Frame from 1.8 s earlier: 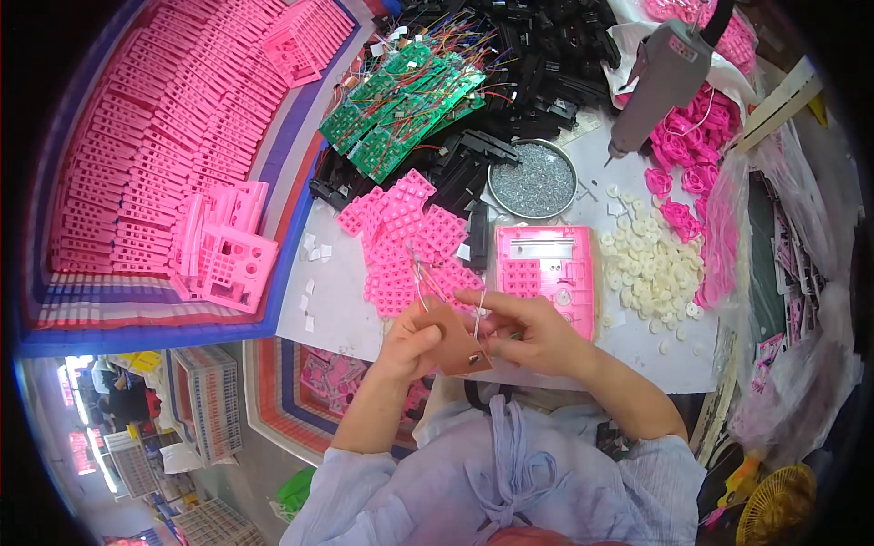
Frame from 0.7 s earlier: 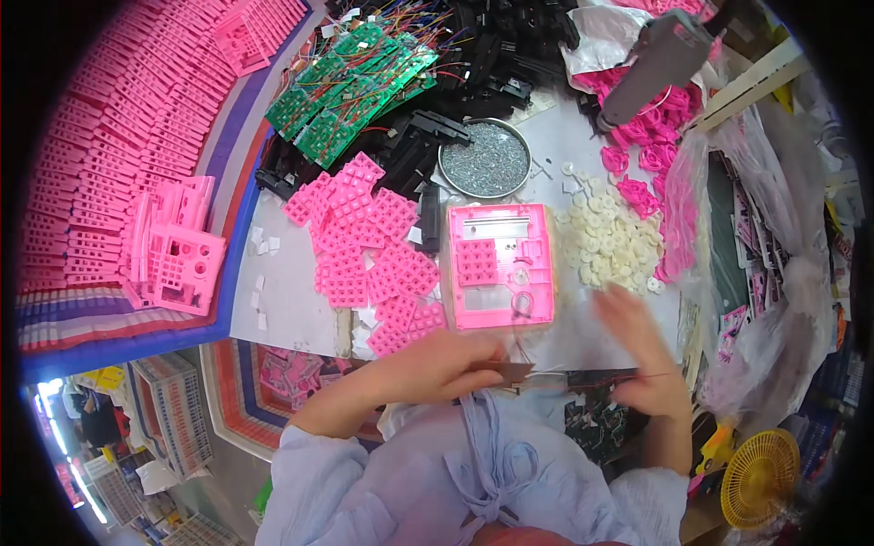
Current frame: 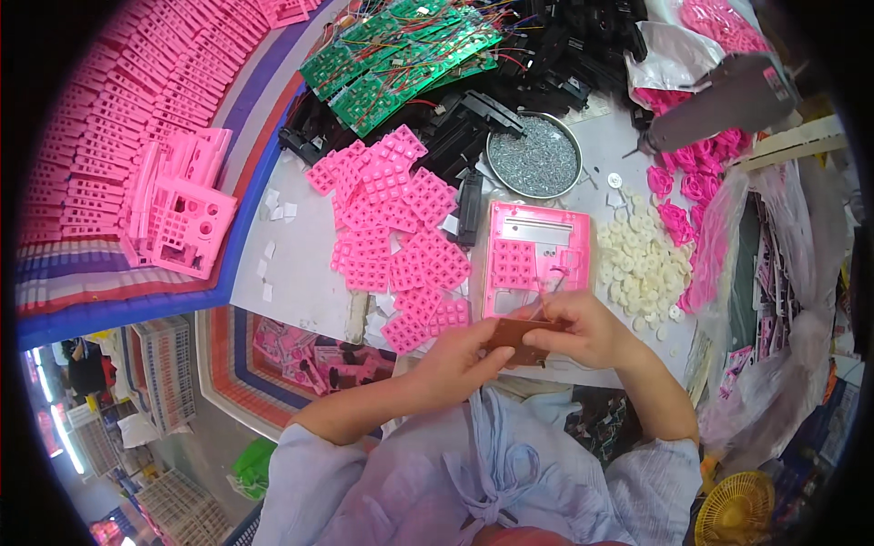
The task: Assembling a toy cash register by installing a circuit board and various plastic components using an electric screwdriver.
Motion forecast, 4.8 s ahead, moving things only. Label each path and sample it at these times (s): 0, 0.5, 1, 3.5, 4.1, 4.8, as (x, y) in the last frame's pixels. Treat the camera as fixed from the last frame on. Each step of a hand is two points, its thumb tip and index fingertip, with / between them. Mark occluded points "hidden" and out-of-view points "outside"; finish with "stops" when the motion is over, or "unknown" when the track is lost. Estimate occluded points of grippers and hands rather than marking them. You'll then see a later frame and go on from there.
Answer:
brown circuit board with wires: (520, 341) (525, 263) (517, 267) stops
gray electric screwdriver: (717, 106) (717, 106) (717, 106) (717, 106) (656, 284) (636, 293)
left hand: (503, 356)/(516, 325) (505, 363)/(504, 300) (493, 382)/(503, 313) (513, 296)/(509, 290) (516, 297)/(514, 292) (506, 286)/(535, 245)
right hand: (531, 337)/(522, 325) (532, 256)/(522, 235) (522, 255)/(522, 236) (680, 175)/(675, 144) (579, 299)/(576, 264) (548, 302)/(555, 275)

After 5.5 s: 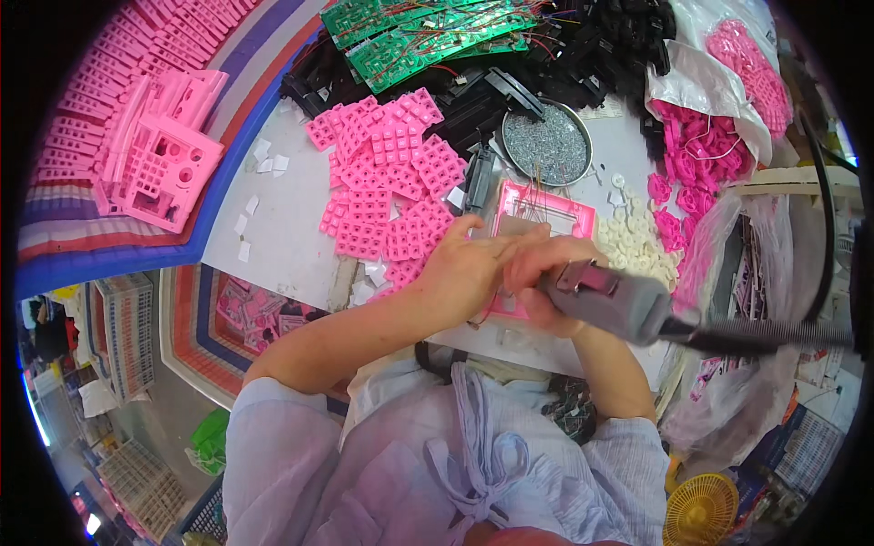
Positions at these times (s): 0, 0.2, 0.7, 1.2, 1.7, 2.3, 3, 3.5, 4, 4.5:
gray electric screwdriver: (601, 296) (701, 286) (721, 297) (713, 272) (714, 352) (711, 337) (640, 259) (677, 296) (662, 274) (609, 230)
left hand: (502, 277)/(540, 233) (507, 269)/(532, 243) (561, 140)/(554, 135) (582, 138)/(572, 132) (529, 303)/(532, 302) (517, 298)/(518, 294) (510, 293)/(503, 282) (513, 278)/(515, 270) (511, 279)/(500, 259) (506, 307)/(501, 282)
right hand: (517, 284)/(529, 274) (648, 289)/(643, 246) (685, 300)/(683, 257) (677, 277)/(674, 237) (698, 393)/(691, 337) (692, 359)/(685, 310) (565, 239)/(582, 228) (618, 312)/(618, 268) (580, 270)/(589, 235) (520, 221)/(536, 208)

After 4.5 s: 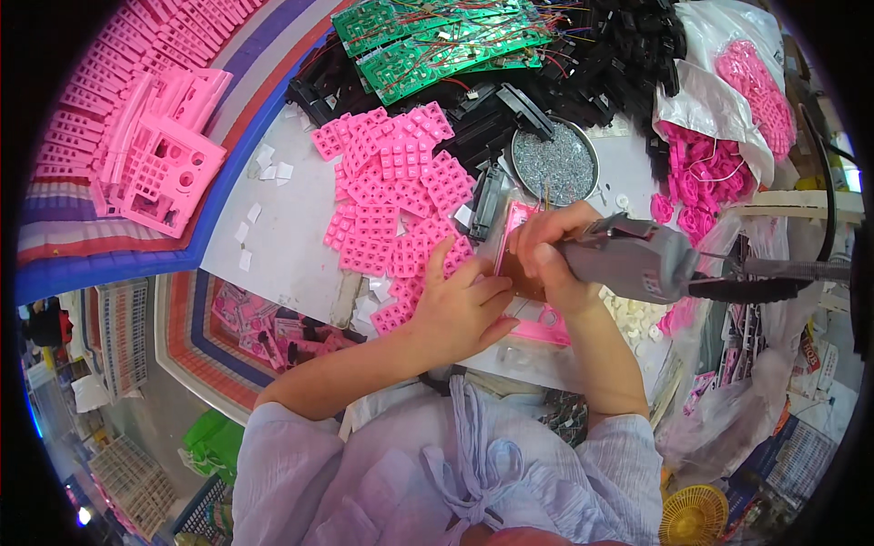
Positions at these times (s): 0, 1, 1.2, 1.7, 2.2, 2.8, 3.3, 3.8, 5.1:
gray electric screwdriver: (617, 257) (741, 160) stops
left hand: (510, 325)/(506, 300) (505, 332)/(510, 319) (502, 331)/(502, 325) (513, 300)/(519, 283) (511, 301)/(515, 269) (500, 302)/(501, 296) stops
right hand: (533, 247)/(548, 235) (577, 310)/(582, 285) (575, 314)/(575, 293) (541, 300)/(536, 283) (542, 301)/(539, 281) (528, 299)/(527, 291) stops

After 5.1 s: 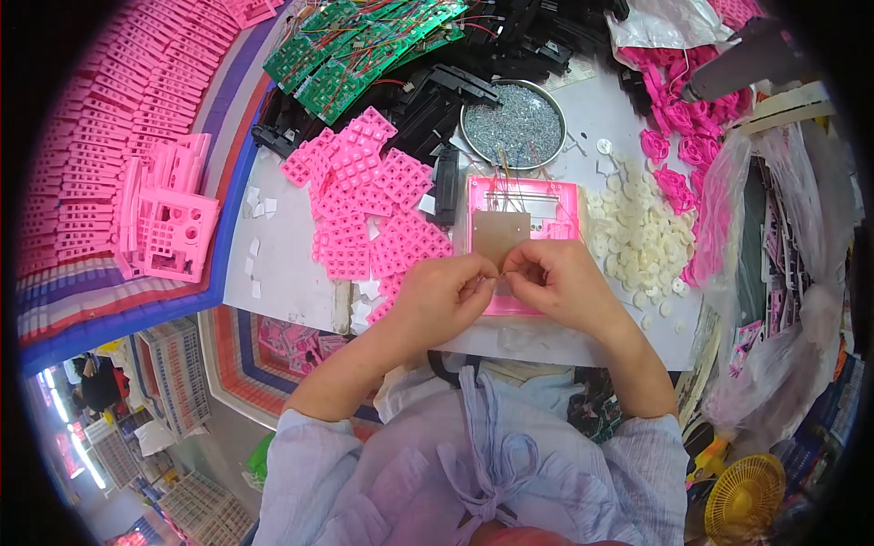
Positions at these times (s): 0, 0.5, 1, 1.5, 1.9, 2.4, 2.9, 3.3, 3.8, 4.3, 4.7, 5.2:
left hand: (488, 285)/(488, 275) (495, 292)/(494, 278) (489, 287)/(491, 276) (491, 286)/(491, 281) (496, 287)/(499, 281) (487, 279)/(493, 272) (485, 270)/(492, 255) (488, 287)/(490, 274) (485, 295)/(491, 283) (449, 308)/(443, 283) (454, 258)/(442, 259) (497, 274)/(497, 267)
right hand: (513, 280)/(515, 272) (512, 282)/(515, 275) (513, 283)/(517, 274) (518, 285)/(513, 264) (515, 295)/(516, 277) (503, 301)/(507, 291) (507, 300)/(507, 292) (512, 310)/(506, 296) (503, 317)/(497, 292) (504, 316)/(500, 284) (504, 324)/(488, 282) (512, 316)/(501, 283)

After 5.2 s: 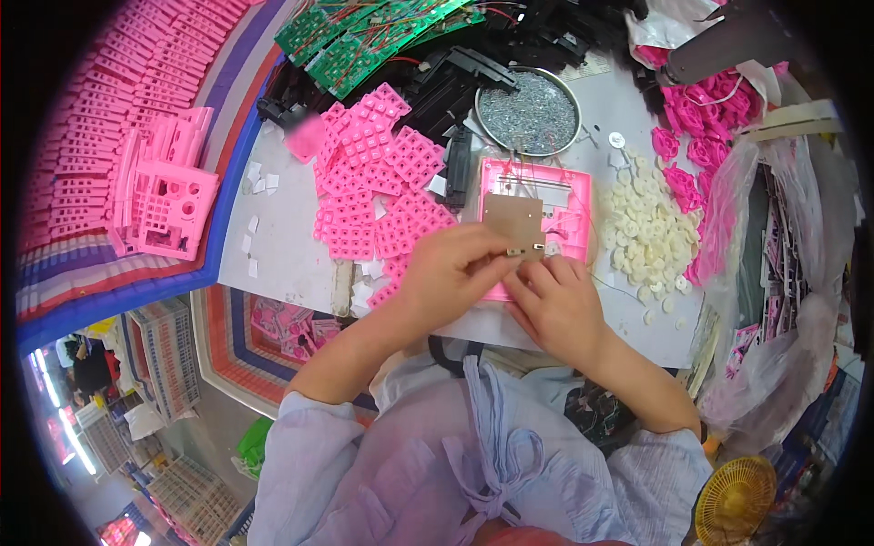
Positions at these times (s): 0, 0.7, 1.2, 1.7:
left hand: (506, 260)/(506, 252) (529, 313)/(537, 298) (519, 315)/(554, 302) (517, 320)/(556, 301)
right hand: (517, 304)/(509, 269) (576, 314)/(572, 302) (571, 308)/(567, 295) (590, 276)/(598, 250)

